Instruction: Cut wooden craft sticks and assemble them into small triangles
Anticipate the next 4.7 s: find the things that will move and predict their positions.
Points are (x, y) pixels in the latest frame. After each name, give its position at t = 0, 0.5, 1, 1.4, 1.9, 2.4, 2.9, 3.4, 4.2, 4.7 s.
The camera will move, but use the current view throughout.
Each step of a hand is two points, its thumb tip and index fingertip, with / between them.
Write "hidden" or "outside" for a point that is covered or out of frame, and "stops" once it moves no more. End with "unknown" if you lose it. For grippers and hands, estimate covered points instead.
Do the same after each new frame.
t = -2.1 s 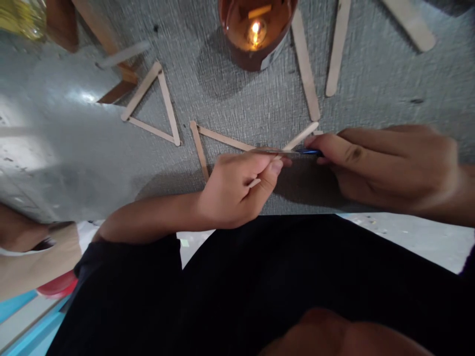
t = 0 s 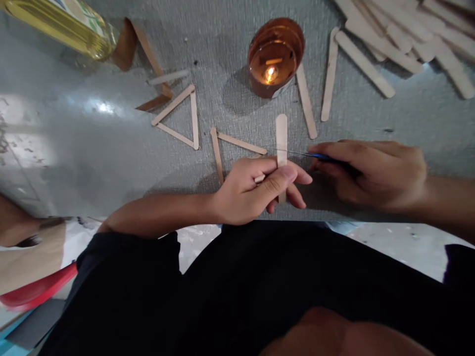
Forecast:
blue utility knife: (319, 156) (314, 159) (310, 160) (310, 165) (310, 166) (305, 170) (301, 173) (340, 131) (316, 171) (323, 174)
wooden craft stick: (282, 158) (282, 162) (281, 164) (279, 167) (281, 167) (283, 171) (286, 174) (296, 186) (306, 201) (302, 209)
short wooden craft stick: (260, 179) (263, 182) (269, 187) (274, 193) (276, 196) (279, 200) (282, 201) (280, 200) (281, 202) (277, 207)
left hand: (300, 177)/(310, 184) (308, 187)/(319, 184) (306, 188)/(305, 185) (300, 186)/(301, 186) (298, 185)/(301, 184) (301, 190)/(300, 187) (297, 190)/(294, 195) (308, 209)/(303, 213) (320, 215)/(298, 219) (321, 226)/(296, 224)
right hand: (319, 163)/(312, 153) (316, 168)/(309, 152) (315, 173)/(307, 153) (318, 172)/(304, 160) (317, 170)/(307, 159) (314, 176)/(303, 162) (314, 178)/(300, 166) (325, 171)/(327, 173) (313, 199)/(317, 206) (315, 211)/(319, 213)

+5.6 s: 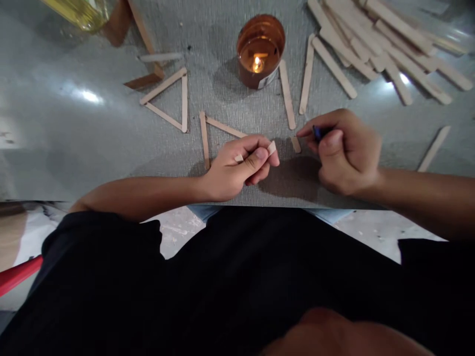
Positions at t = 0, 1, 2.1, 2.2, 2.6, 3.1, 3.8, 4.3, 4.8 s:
blue utility knife: (318, 133) (298, 165) (297, 171) (298, 166) (301, 164) (294, 172) (301, 155) (295, 176) (300, 157)
wooden craft stick: (266, 153) (271, 168) (274, 176) (274, 175) (272, 170) (275, 173) stops
short wooden craft stick: (239, 158) (244, 173) hidden hidden hidden (247, 181) (243, 186) stops
left hand: (271, 149)/(276, 168) (274, 167)/(282, 183) (278, 180)/(283, 191) (277, 191)/(282, 200) (274, 176)/(282, 187) (277, 180)/(283, 186) (276, 186)/(279, 195) (277, 184)/(283, 192) (278, 195)/(280, 205)
right hand: (323, 145)/(300, 136) (292, 174)/(289, 160) (290, 180)/(286, 167) (293, 170)/(289, 161) (296, 172)/(292, 162) (289, 179)/(286, 167) (297, 162)/(293, 156) (287, 185)/(288, 169) (297, 159)/(292, 155)

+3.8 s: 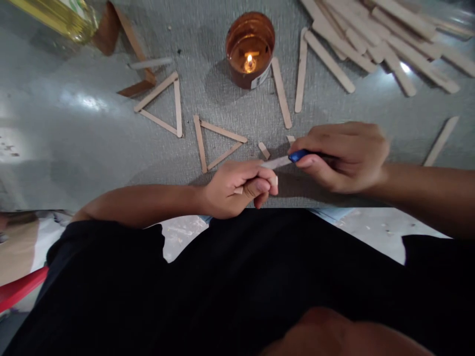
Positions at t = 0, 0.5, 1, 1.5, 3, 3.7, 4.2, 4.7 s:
blue utility knife: (297, 155) (292, 178) (296, 158) (294, 172) (290, 170) (299, 148) (286, 147) (284, 144)
wooden craft stick: (272, 182) (274, 181) (273, 178) (272, 175) (274, 176) (271, 166) (259, 151) (258, 149)
short wooden craft stick: (238, 191) (242, 190) (241, 189) (239, 188) (241, 186) (240, 177) (233, 168) hidden
left hand: (272, 189)/(276, 199) (273, 188)/(280, 195) (274, 199)/(276, 209) (273, 182)/(281, 184) (274, 186)/(284, 188) (277, 181)/(282, 179) (263, 158)/(271, 159) (266, 156)/(269, 158)
right hand: (293, 163)/(289, 157) (284, 187)/(284, 171) (293, 160)/(289, 156) (290, 181)/(285, 169) (288, 182)/(280, 171) (294, 161)/(290, 155) (288, 157)/(286, 149) (287, 154)/(282, 144)

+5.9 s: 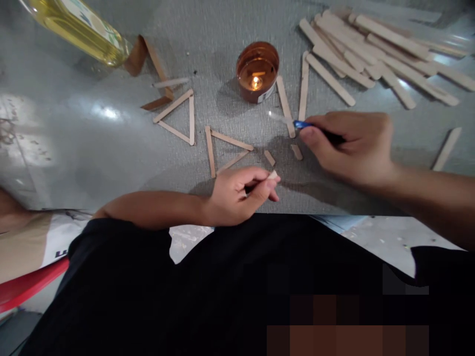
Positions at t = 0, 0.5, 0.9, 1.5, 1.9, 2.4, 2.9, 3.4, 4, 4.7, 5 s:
blue utility knife: (301, 125) (296, 130) (304, 105) (311, 96) (414, 17) (411, 29) (407, 49) (401, 47) (405, 42) (280, 172) (283, 197)
wooden craft stick: (271, 178) (268, 213) (276, 237) (291, 281) (306, 323) (195, 163) (208, 165) (215, 167) (220, 172) (252, 147) (256, 157)
short wooden craft stick: (249, 189) hidden hidden hidden hidden hidden hidden hidden hidden (223, 134) (232, 146)
craft stick triangle: (224, 151) (224, 151) (224, 151) (224, 151) (224, 151) (224, 151) (226, 156) (240, 166) (246, 169) stops
left hand: (276, 186)/(281, 185) (283, 212)/(278, 205) (294, 222)/(273, 198) unknown
right hand: (304, 141)/(296, 136) (298, 140)/(295, 133) (305, 118)/(299, 116) (312, 110)/(307, 106) (376, 51)/(350, 50) (367, 69)/(400, 60) (385, 62)/(411, 67) (380, 77)/(412, 48) (390, 63)/(417, 51) (277, 175)/(283, 172) (276, 185)/(280, 185)

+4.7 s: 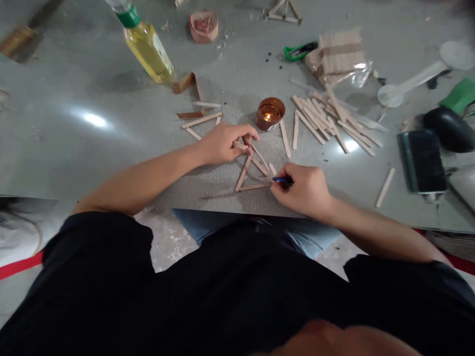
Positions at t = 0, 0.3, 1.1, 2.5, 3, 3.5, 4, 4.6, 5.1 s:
blue utility knife: (280, 180) (284, 198) (265, 205) (264, 206) (263, 205) (260, 203) (265, 204) (271, 204) (269, 202)
wooden craft stick: (260, 158) (263, 166) (256, 171) (256, 171) (257, 173) (255, 174) (261, 181) (260, 181) (250, 169)
short wooden craft stick: (240, 145) (244, 156) (246, 154) (246, 156) (246, 163) (247, 182) (251, 179) (250, 181) (242, 179)
left hand: (250, 149)/(256, 143) (239, 147)/(251, 153) (242, 146)/(250, 154) (245, 145)/(249, 154) (250, 157)/(259, 158) (251, 170)/(255, 177) (250, 169)/(254, 176) (244, 166)/(251, 175) (242, 178)/(246, 175)
right hand: (278, 182)/(282, 180) (277, 189)/(281, 188) (268, 195)/(264, 195) stops

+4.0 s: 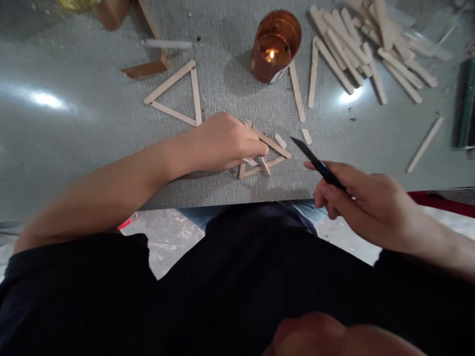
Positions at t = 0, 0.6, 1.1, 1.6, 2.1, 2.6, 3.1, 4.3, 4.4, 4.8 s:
wooden craft stick: (263, 161) (262, 162) (248, 147) (242, 146) stops
short wooden craft stick: (250, 161) (250, 163) (239, 162) (235, 151) (232, 138) (236, 139) stops
left hand: (248, 148)/(254, 155) (240, 144)/(249, 155) (239, 162)/(243, 156) unknown

